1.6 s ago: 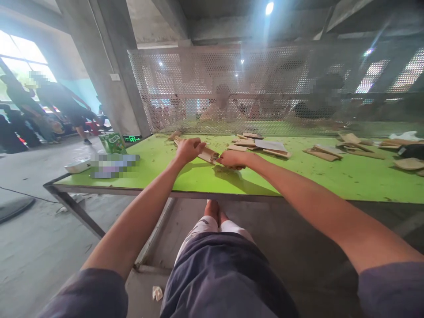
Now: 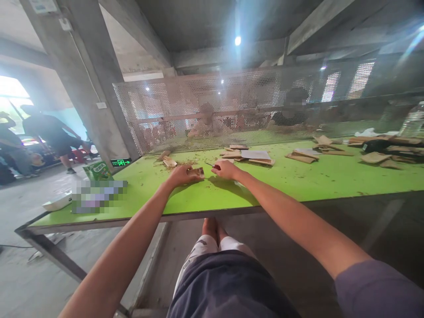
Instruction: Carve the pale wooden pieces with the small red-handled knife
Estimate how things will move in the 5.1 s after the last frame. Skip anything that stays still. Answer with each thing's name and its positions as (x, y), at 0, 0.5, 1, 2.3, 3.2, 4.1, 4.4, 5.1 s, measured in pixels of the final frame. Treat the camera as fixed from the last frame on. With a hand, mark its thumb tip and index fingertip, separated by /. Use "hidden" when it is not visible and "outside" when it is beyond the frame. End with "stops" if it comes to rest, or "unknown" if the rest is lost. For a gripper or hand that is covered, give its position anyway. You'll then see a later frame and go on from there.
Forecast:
small red-handled knife: (215, 167) (216, 165) (214, 164) (209, 169) (208, 167) (210, 174) (209, 166) (210, 175)
right hand: (212, 171)/(217, 173) (212, 169)/(216, 171) (212, 167)/(216, 170) (208, 168)/(209, 170) (207, 165)/(208, 173) (206, 165)/(208, 177) (208, 165)/(208, 171) (206, 165)/(207, 177)

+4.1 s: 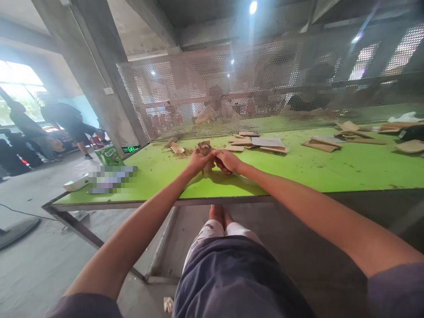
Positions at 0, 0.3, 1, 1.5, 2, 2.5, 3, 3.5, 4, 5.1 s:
small red-handled knife: (219, 161) (217, 152) (219, 161) (217, 154) (219, 152) (218, 154) (217, 151) (219, 153) stops
right hand: (214, 151)/(217, 163) (217, 151)/(217, 157) (214, 151)/(216, 164) (216, 153)/(218, 154) (216, 151)/(217, 155) (216, 152)/(216, 158) (217, 152)/(221, 152) (216, 152)/(216, 157) (216, 153)/(216, 160) (215, 153)/(215, 160)

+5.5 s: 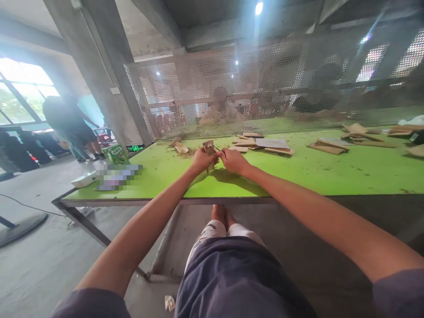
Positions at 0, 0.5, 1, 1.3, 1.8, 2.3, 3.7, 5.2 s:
small red-handled knife: (222, 153) (221, 150) (225, 151) (223, 153) (223, 158) (224, 153) (227, 162) (224, 151)

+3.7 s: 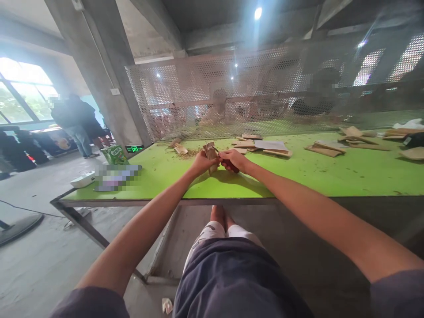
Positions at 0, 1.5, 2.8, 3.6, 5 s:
small red-handled knife: (227, 163) (224, 152) (224, 153) (223, 154) (227, 164)

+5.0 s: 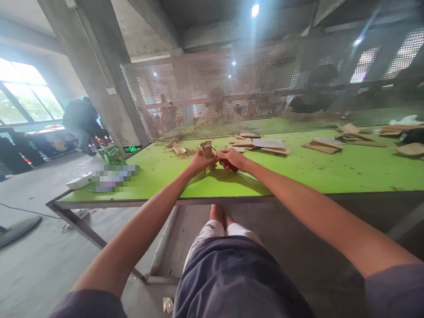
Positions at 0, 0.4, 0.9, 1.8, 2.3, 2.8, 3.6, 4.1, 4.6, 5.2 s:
small red-handled knife: (225, 163) (222, 153) (223, 153) (222, 153) (225, 160) (220, 154) (219, 155) (221, 154) (221, 148) (226, 147)
right hand: (215, 153)/(219, 161) (215, 153)/(220, 160) (217, 153)/(221, 159) (215, 153)/(221, 159) (216, 152)/(217, 161) (214, 153)/(219, 159) (213, 153)/(217, 159) (219, 163)/(222, 164) (227, 150)/(225, 148) (225, 150)/(226, 150)

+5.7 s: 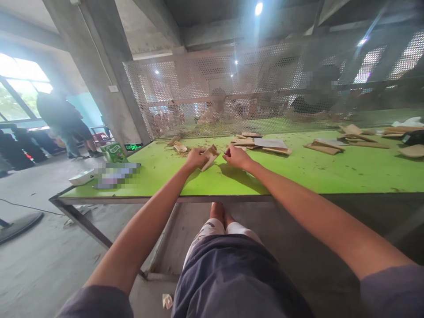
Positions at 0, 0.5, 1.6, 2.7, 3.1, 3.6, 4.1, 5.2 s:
pale wooden piece: (209, 157) (202, 158) (206, 158) (207, 164) (208, 166) (208, 163) (207, 156) (206, 158)
small red-handled knife: (227, 154) (223, 157) (220, 164) (223, 165) (223, 165) (222, 160) stops
left hand: (209, 159)/(209, 157) (199, 155)/(199, 153) (202, 151)/(203, 152) (208, 160)/(203, 163) (208, 158)/(203, 163) (205, 157)/(203, 161) (202, 147)/(202, 151) (204, 149)/(197, 157)
right hand: (223, 156)/(227, 154) (222, 158)/(223, 162) (222, 170)/(224, 170) (220, 167)/(223, 167) (218, 171)/(224, 173) (220, 160)/(225, 166) (222, 161)/(225, 164) (222, 161)/(222, 163)

